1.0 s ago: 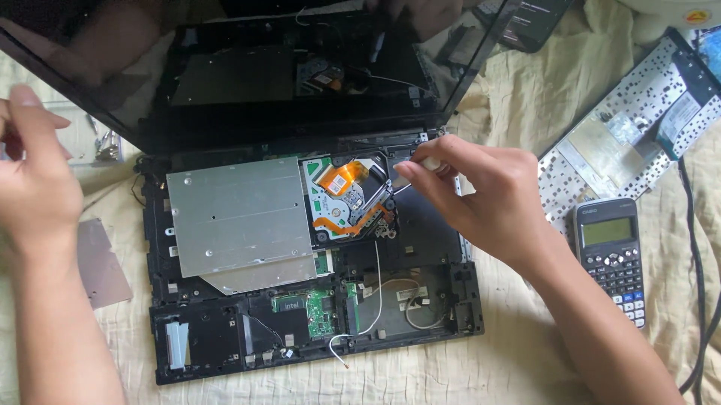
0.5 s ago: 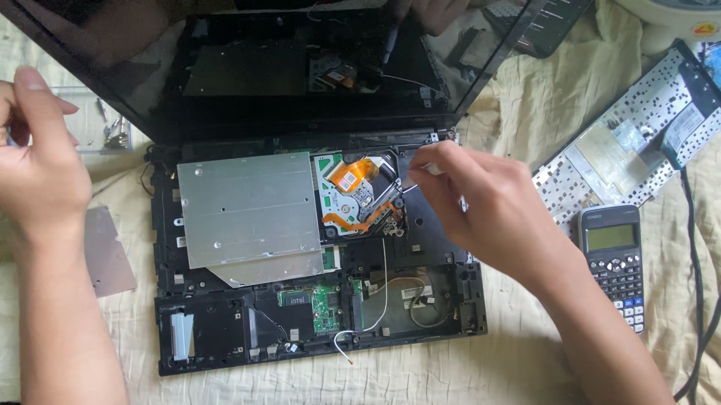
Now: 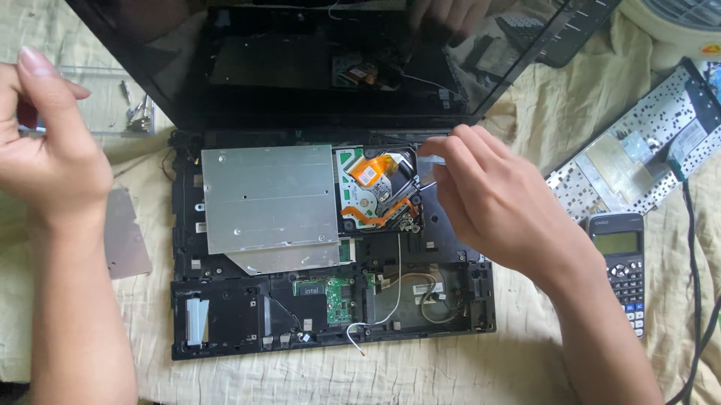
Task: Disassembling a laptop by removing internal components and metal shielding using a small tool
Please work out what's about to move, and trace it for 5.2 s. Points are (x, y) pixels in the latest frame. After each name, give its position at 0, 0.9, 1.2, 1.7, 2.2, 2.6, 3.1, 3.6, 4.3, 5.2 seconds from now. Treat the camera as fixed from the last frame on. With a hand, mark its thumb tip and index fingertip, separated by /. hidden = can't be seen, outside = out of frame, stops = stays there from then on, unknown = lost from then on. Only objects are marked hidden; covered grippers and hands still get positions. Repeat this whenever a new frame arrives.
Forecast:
left hand: (28, 60)/(76, 104) (101, 92)/(93, 163) (111, 94)/(103, 159) (114, 93)/(106, 161) (118, 92)/(114, 160) (124, 93)/(114, 161) (129, 93)/(114, 162) (134, 92)/(117, 161) (140, 91)/(122, 160) (142, 94)/(119, 164)
right hand: (435, 172)/(430, 157) (426, 160)/(434, 159) (422, 166)/(431, 158) (430, 164)/(432, 157) (425, 175)/(420, 155) (429, 168)/(430, 146) (425, 168)/(422, 161) (419, 166)/(431, 162) (421, 167)/(431, 159) (433, 173)/(420, 137)

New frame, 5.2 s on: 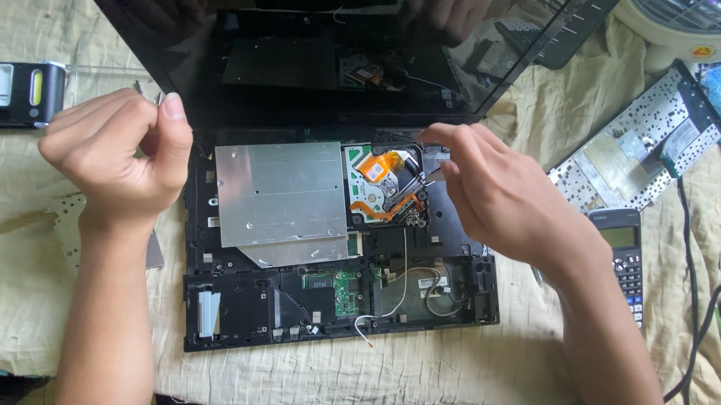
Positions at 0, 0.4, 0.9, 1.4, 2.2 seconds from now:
small silver precision screwdriver: (439, 171) (442, 166) (442, 164) (437, 171) (417, 225)
left hand: (167, 93)/(142, 160) (183, 90)/(155, 154) (212, 98)/(181, 149) (213, 97)/(183, 151) (215, 98)/(188, 149)
right hand: (442, 171)/(429, 136) (436, 166)/(441, 136) (436, 161)/(437, 149) (434, 173)/(429, 157) (382, 238)/(373, 199)

